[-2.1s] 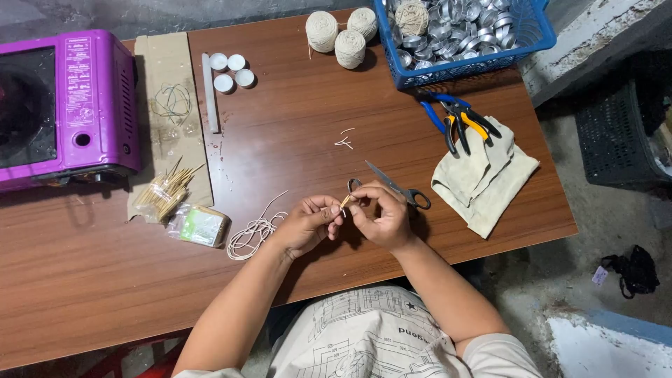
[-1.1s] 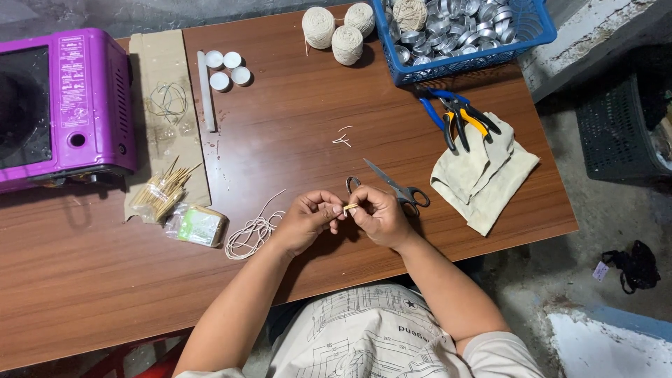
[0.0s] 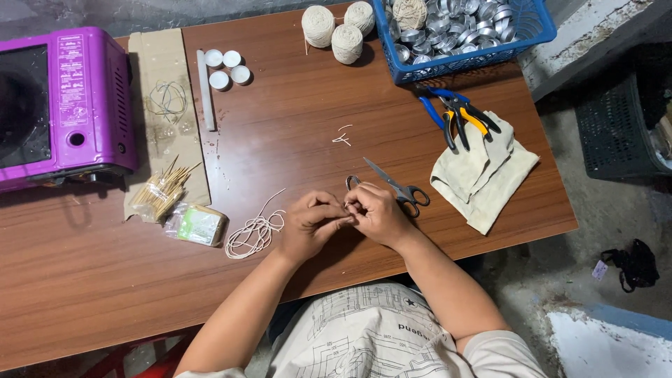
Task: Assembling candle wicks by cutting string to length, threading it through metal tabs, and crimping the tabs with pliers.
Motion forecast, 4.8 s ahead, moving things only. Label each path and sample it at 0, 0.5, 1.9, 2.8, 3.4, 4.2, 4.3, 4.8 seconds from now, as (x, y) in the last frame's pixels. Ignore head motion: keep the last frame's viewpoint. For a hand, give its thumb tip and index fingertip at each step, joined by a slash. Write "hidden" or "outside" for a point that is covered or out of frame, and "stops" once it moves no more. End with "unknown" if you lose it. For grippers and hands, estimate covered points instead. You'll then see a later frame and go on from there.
wooden toothpicks with short wick: (348, 209) (350, 202) (343, 197) stops
left hand: (349, 218)/(347, 213) (351, 217)/(347, 206) stops
right hand: (342, 208)/(346, 208) (355, 193)/(356, 197) (359, 197)/(353, 192) (347, 200)/(347, 201) (441, 134)/(464, 107) (449, 138)/(467, 125) (448, 138)/(460, 131) (465, 119)/(478, 114)

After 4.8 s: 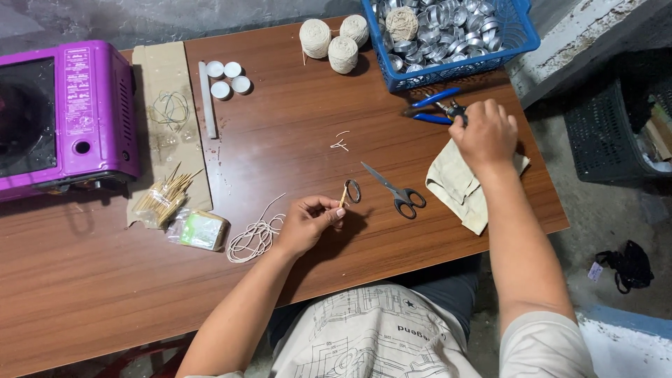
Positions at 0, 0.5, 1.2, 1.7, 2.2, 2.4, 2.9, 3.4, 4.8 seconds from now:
wooden toothpicks with short wick: (343, 197) (344, 198) (344, 198) (337, 207) (331, 207) (330, 206) (333, 209) (339, 211) (346, 221)
yellow and black long-nose pliers: (459, 113) (463, 103) (468, 106) (410, 182) (389, 215) (383, 219) (378, 223) (378, 226) (373, 231)
blue-handled cutters: (430, 107) (430, 118) (425, 129) stops
left hand: (345, 212)/(342, 206) (344, 213)/(342, 206) (345, 213)/(343, 206) (339, 220)/(337, 213) (335, 214)/(331, 208) (335, 214)/(330, 210) (336, 215)/(332, 212) (339, 217)/(337, 213) (343, 226)/(343, 223)
right hand: (458, 125)/(470, 120) (485, 105)/(486, 112) (496, 113)/(488, 122) (446, 194)/(407, 190) (410, 234)/(408, 238) (403, 235)/(400, 243) (399, 239)/(395, 249) (396, 238)/(394, 247) (380, 234)/(362, 236)

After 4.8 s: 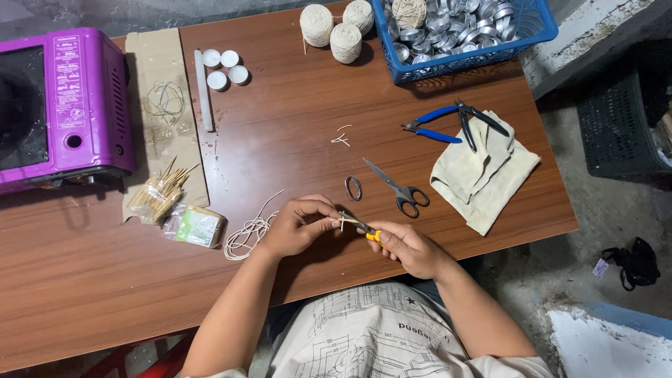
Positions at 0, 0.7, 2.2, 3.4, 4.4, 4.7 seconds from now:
wooden toothpicks with short wick: (345, 220) (342, 221) (346, 208) (339, 204) (331, 206) (325, 202)
yellow and black long-nose pliers: (373, 234) (371, 235) (367, 218) (358, 219) (355, 227) (357, 225)
left hand: (342, 226)/(342, 222) (340, 225)/(340, 218) (353, 219)/(340, 204) (340, 210)/(320, 206) (328, 200)/(318, 190) (332, 207)/(327, 187)
right hand: (381, 234)/(362, 234) (379, 235)/(360, 232) (361, 226)/(363, 204) (360, 221)/(351, 207) (364, 230)/(347, 226) (364, 229)/(353, 220)

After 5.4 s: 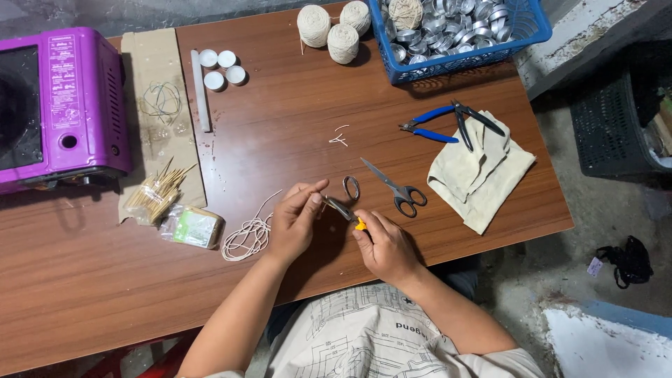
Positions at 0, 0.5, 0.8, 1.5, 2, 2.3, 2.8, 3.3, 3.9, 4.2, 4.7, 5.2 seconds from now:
wooden toothpicks with short wick: (328, 203) (344, 198) (342, 200) (338, 207) (336, 211) (339, 214) (339, 216) (342, 211) (344, 211) (350, 216) stops
yellow and black long-nose pliers: (358, 224) (366, 215) (368, 213) (361, 221) (362, 226) (366, 229) (368, 232) (449, 180) stops
left hand: (318, 195)/(324, 179) (344, 221)/(348, 198) (342, 210)/(332, 196) (354, 221)/(346, 218) (339, 215)/(334, 209) (326, 205)/(321, 216) (327, 205)/(323, 214) (328, 202)/(323, 212) (328, 205)/(324, 216) (336, 212)/(334, 219) (335, 215)/(330, 222) (334, 213)/(327, 224)
right hand: (353, 231)/(353, 214) (362, 222)/(362, 202) (361, 219)/(364, 200) (362, 225)/(353, 211) (371, 227)/(354, 228) (376, 226)/(358, 232) (371, 240)/(354, 228) (436, 186)/(451, 167) (428, 188)/(446, 168) (361, 224)/(360, 216) (356, 220)/(353, 219) (359, 218)/(355, 210)

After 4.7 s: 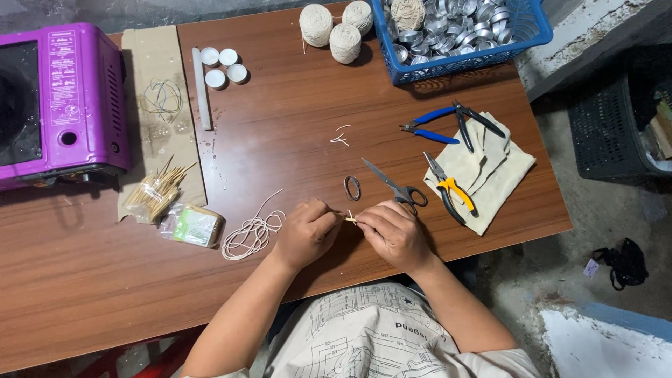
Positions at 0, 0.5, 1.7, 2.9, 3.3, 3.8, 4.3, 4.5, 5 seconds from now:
wooden toothpicks with short wick: (352, 219) (355, 218) (360, 217) (362, 218) (364, 218) (360, 212) (363, 216) stops
left hand: (337, 216)/(332, 224) (337, 215)/(329, 225) (351, 221)/(352, 218) (353, 223)/(352, 228) (353, 224)/(351, 228) (350, 220)/(349, 224) (358, 224)/(359, 224) (364, 229)/(364, 230) (360, 228)/(362, 230)
right hand: (359, 221)/(356, 220) (361, 220)/(358, 211) (370, 210)/(365, 211) (361, 221)/(359, 222) (363, 220)/(360, 224) (365, 224)/(362, 215) (371, 212)/(365, 214) stops

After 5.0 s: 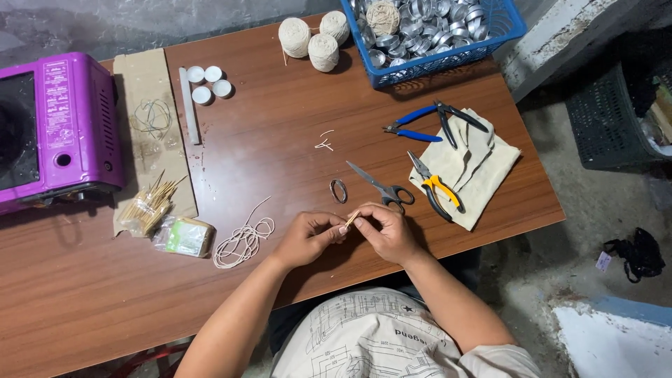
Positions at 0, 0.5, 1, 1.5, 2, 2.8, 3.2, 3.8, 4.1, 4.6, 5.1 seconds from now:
wooden toothpicks with short wick: (352, 219) (353, 223) (355, 227) (354, 223) (354, 225) (359, 226) (344, 217) (339, 213) (333, 215) (326, 230) (328, 232)
yellow and black long-nose pliers: (433, 184) (433, 184) (433, 184) (433, 184) (433, 184) (433, 184) (433, 184) (443, 180) (394, 226) (373, 250) (374, 250)
left hand: (347, 229)/(349, 231) (347, 232)/(347, 236) (348, 236)/(347, 239) (348, 232)/(348, 236) (348, 233)/(347, 239) (353, 231)/(352, 234) (339, 224)/(338, 229) (335, 220)/(334, 226) (329, 221)/(329, 228) (319, 236)/(322, 241) (320, 239)/(323, 243)
right hand: (355, 217)/(349, 219) (354, 221)/(351, 223) (358, 225)/(356, 229) (357, 222)/(353, 222) (355, 225)/(353, 226) (360, 225)/(360, 229) (406, 202)/(402, 188) (444, 190)/(448, 173) (401, 224)/(393, 231) (388, 247)/(382, 254) (389, 246)/(383, 252)

